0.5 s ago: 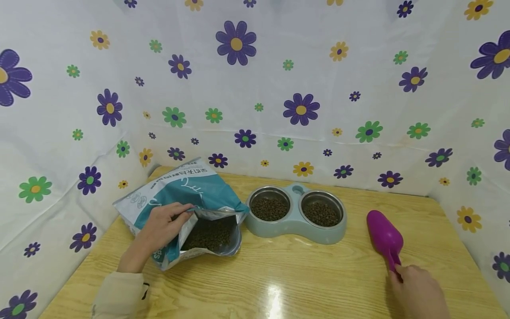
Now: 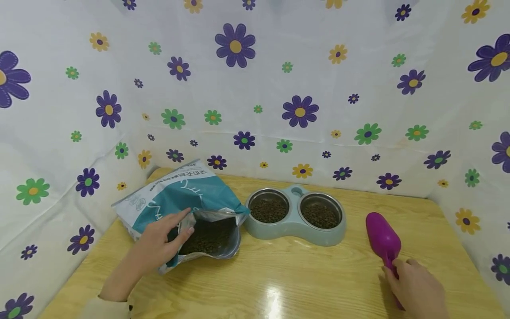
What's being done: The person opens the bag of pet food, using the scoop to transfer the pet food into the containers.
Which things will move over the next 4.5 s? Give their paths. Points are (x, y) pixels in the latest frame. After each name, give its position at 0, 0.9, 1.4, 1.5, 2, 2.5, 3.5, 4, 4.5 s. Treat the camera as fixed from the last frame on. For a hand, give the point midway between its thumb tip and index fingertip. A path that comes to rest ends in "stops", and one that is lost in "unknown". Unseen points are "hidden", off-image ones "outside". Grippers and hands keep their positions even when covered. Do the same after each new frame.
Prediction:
teal and white pet food bag: (182, 213) (182, 213) (180, 213) (180, 213) (164, 203) (152, 190) (155, 192) stops
left hand: (189, 215) (177, 252) (173, 259) (172, 260) (114, 213) (87, 164) (117, 166) (128, 164) (121, 176)
right hand: (370, 265) (237, 214) (234, 216) (234, 215) (217, 168) (186, 136) (182, 143) (173, 147) (173, 148)

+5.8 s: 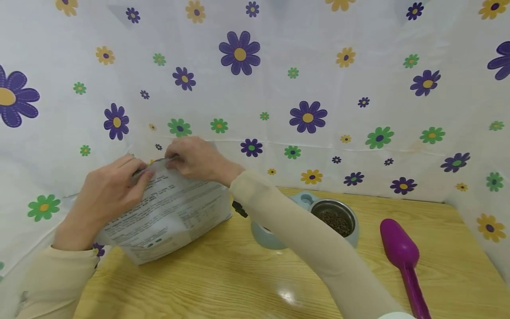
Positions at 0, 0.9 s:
left hand: (149, 174) (135, 173)

